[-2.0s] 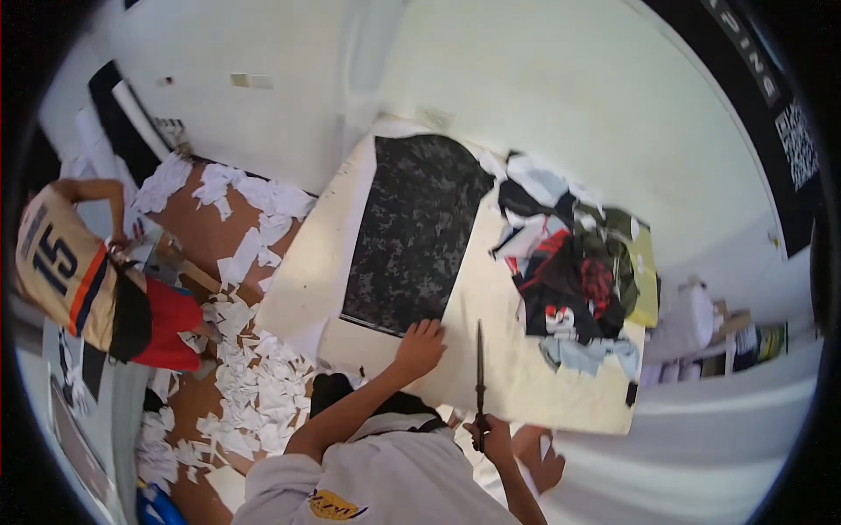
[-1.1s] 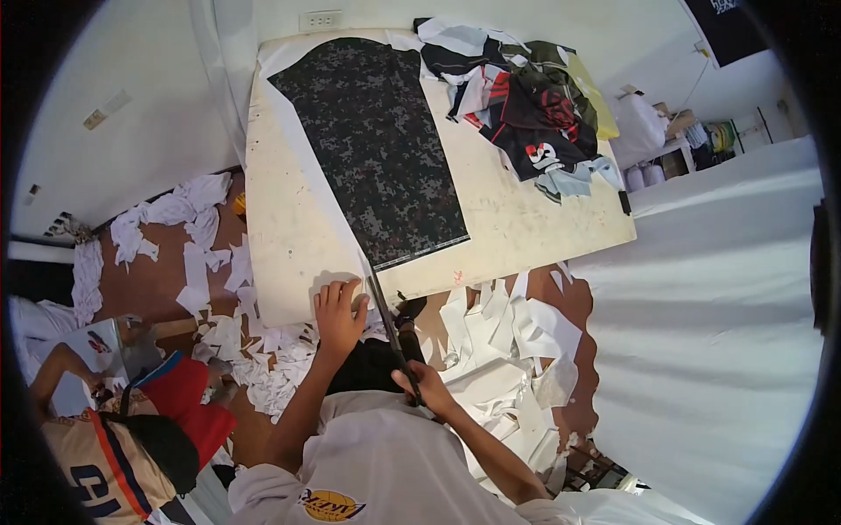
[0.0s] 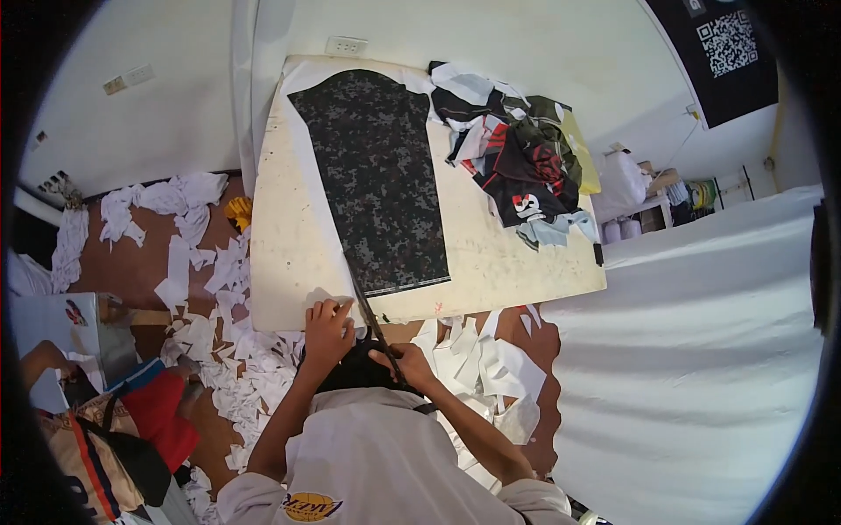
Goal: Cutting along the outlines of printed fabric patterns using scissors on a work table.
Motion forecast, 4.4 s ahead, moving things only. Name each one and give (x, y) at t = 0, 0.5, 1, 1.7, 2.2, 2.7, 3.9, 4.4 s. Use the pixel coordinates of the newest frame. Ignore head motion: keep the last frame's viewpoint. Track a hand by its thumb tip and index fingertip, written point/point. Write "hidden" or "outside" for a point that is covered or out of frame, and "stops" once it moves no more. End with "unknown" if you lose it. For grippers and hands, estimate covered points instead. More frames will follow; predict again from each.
large black tailor scissors: (373, 324) (366, 309) (362, 291) (353, 279) (345, 261) (354, 271) (394, 323) (385, 308)
dark camouflage sleeve fabric: (374, 181) (374, 181) (374, 181) (374, 181) (374, 181) (374, 181) (381, 200) (376, 192)
left hand: (350, 324)/(351, 302) (349, 327)/(351, 307) (348, 326)/(348, 315) (348, 326)/(346, 318) (347, 327)/(343, 323) (347, 328)/(343, 323) (330, 268)/(326, 241) (333, 269)/(327, 243)
right hand: (373, 351)/(389, 366) (361, 324)/(375, 344) (349, 295)/(361, 317) (340, 282)/(360, 306) (330, 263)/(351, 285) (350, 284)/(369, 297) (410, 357)/(418, 363) (385, 331)/(400, 338)

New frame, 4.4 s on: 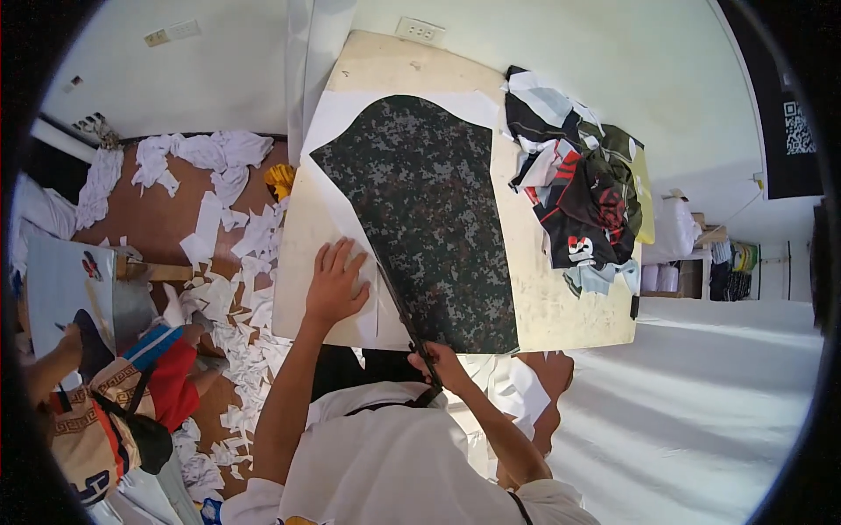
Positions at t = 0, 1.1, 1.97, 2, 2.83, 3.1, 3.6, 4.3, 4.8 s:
large black tailor scissors: (411, 331) (401, 297) (399, 259) (398, 256) (374, 229) (373, 226) (360, 215) (486, 272) (510, 250)
dark camouflage sleeve fabric: (426, 219) (426, 219) (426, 219) (426, 219) (426, 219) (426, 219) (426, 219) (468, 234) (444, 223)
left hand: (365, 284)/(363, 256) (367, 287)/(369, 263) (370, 289)/(366, 270) (370, 289)/(366, 270) (369, 291)/(363, 271) (369, 291)/(364, 271) (370, 293)/(365, 271) (384, 296)/(380, 259) (314, 251)/(310, 227)
right hand: (406, 356)/(419, 364) (394, 319)/(414, 334) (403, 281)/(422, 293) (402, 278)/(422, 290) (380, 248)/(400, 260) (380, 243)/(396, 253) (372, 227)/(378, 242) (487, 309)/(501, 301) (514, 290)/(524, 277)

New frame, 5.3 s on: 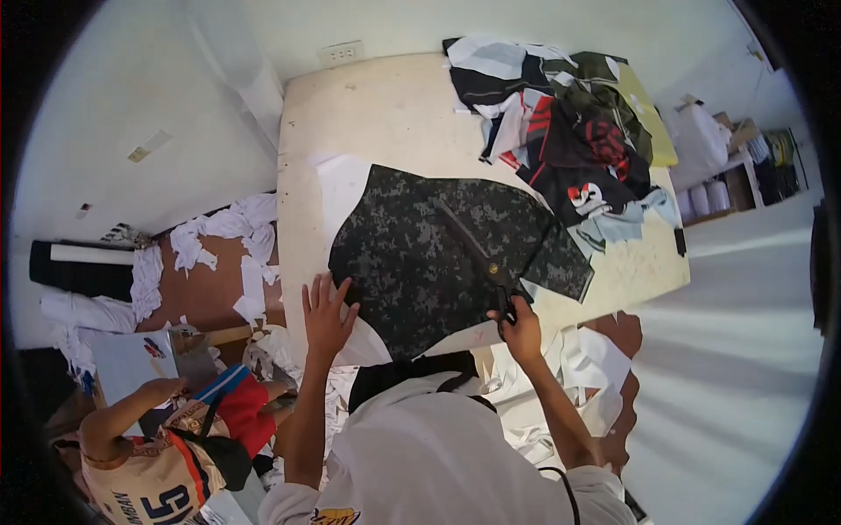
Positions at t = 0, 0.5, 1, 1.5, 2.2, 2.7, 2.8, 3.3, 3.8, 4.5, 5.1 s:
large black tailor scissors: (491, 269) (498, 236) (460, 96) (491, 291) (468, 285) (464, 289) (464, 288) (470, 283) (460, 263) (440, 251) (422, 266)
dark camouflage sleeve fabric: (440, 256) (437, 258) (399, 158) (373, 173) stops
left hand: (354, 306)/(346, 280) (370, 250)/(360, 219) (344, 174)/(322, 154) (417, 303)/(404, 277) (419, 301)/(407, 275) (420, 300)/(410, 274) (420, 300)/(410, 274) (421, 301)/(410, 277) (422, 301)/(412, 279) (418, 304)/(409, 293) (411, 324)/(403, 314)
right hand: (497, 318)/(507, 306) (502, 282)/(515, 272) (485, 126)/(489, 120) (511, 313)/(510, 321) (486, 315)/(499, 318) (476, 322)/(492, 324) (475, 323)/(493, 323) (485, 314)/(506, 315) (480, 291)/(503, 287) (461, 273)/(484, 265) (433, 292)/(464, 285)

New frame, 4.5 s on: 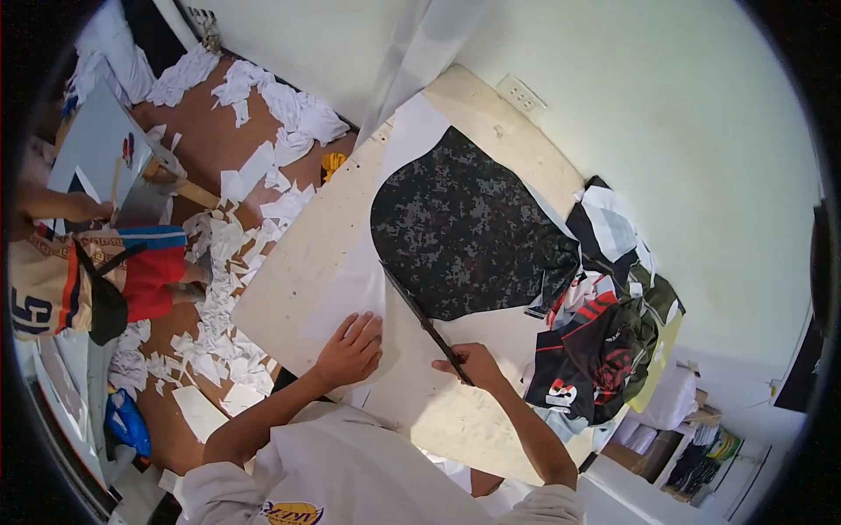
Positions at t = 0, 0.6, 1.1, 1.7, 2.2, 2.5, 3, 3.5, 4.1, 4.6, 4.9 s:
large black tailor scissors: (431, 329) (407, 329) (389, 319) (378, 316) (357, 317) (351, 318) (366, 324) (364, 313) (354, 315) (347, 323) (347, 321)
white fabric offcut: hidden hidden hidden hidden (323, 320) (311, 326) (256, 209) hidden hidden hidden hidden
left hand: (376, 354)/(378, 340) (356, 363)/(357, 351) (333, 366)/(340, 355) (317, 367)/(330, 358) (298, 372)/(308, 368) (281, 357)/(290, 354) (253, 241)/(259, 228) (338, 223)/(352, 209) (356, 236)/(376, 224) (346, 249)/(366, 239) (344, 249)/(368, 239)
right hand: (432, 365)/(452, 370) (397, 360)/(423, 372) (376, 349)/(398, 370) (359, 342)/(376, 364) (336, 332)/(343, 357) (331, 338)/(335, 362) (346, 345)/(351, 368) (345, 331)/(352, 359) (329, 335)/(333, 366) (324, 345)/(327, 374) (324, 344)/(324, 372)

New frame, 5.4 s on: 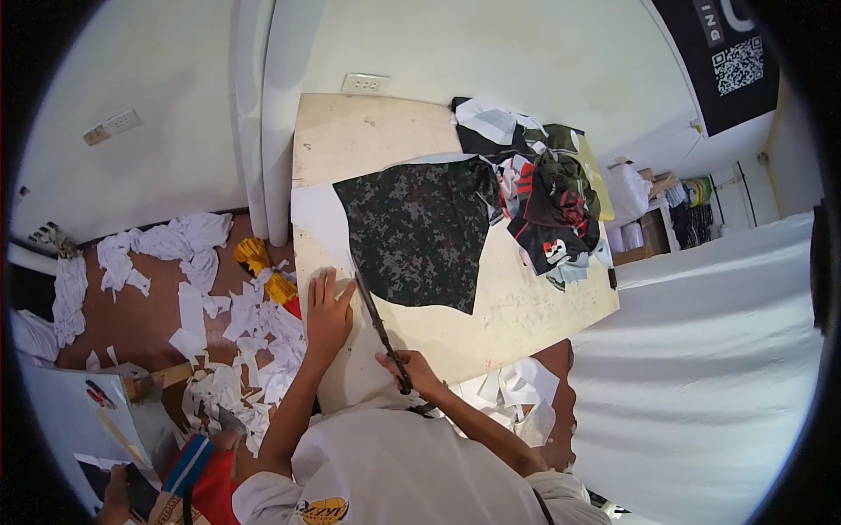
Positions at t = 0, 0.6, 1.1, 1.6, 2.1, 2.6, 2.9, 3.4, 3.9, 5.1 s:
large black tailor scissors: (381, 331) (370, 319) (364, 311) (372, 290) (375, 270) (364, 251) (372, 265) (386, 318) (367, 290) (474, 330)
dark camouflage sleeve fabric: (414, 231) (414, 231) (414, 231) (414, 231) (414, 231) (414, 231) (414, 231) (414, 231) (414, 231) (401, 343)
left hand: (343, 305)/(352, 282) (345, 304)/(350, 284) (343, 303)/(349, 286) (345, 300)/(349, 287) (348, 300)/(352, 288) (347, 300)/(350, 289) (343, 283)/(343, 264) (335, 297)/(331, 273) (335, 295)/(328, 268) (401, 324)/(406, 294)
right hand: (377, 355)/(394, 374) (364, 344)/(379, 362) (358, 326)/(370, 348) (364, 297)/(380, 317) (373, 277)/(391, 296) (357, 260)/(379, 276) (367, 275)/(388, 290) (388, 341)/(406, 359) (359, 308)/(378, 328) (442, 357)/(445, 355)

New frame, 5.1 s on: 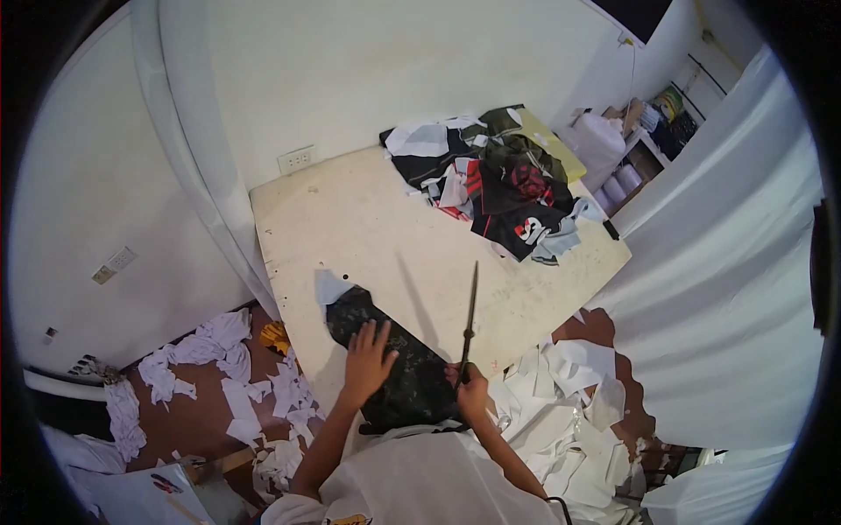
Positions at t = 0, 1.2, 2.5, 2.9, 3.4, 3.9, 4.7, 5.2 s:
large black tailor scissors: (468, 337) (507, 312) (519, 287) (547, 283) stops
dark camouflage sleeve fabric: (401, 370) (422, 317) (482, 189) stops
black printed shirt panel with white margins: (420, 152) (420, 152) (444, 148) (466, 239) (397, 351) (362, 241) (449, 294) (405, 272)
left hand: (396, 354)/(389, 326) (431, 335)/(427, 323) (406, 140)/(407, 136) (410, 378)/(382, 362) (85, 279)/(83, 260) outside (467, 293)/(462, 269) (333, 253)/(300, 228)
right hand: (449, 372)/(452, 369) (501, 350)/(506, 346) (512, 332)/(517, 320) (455, 279)/(449, 244) (484, 329)/(487, 319) (474, 325)/(459, 317) (507, 284)/(500, 277) (383, 192)/(386, 180)

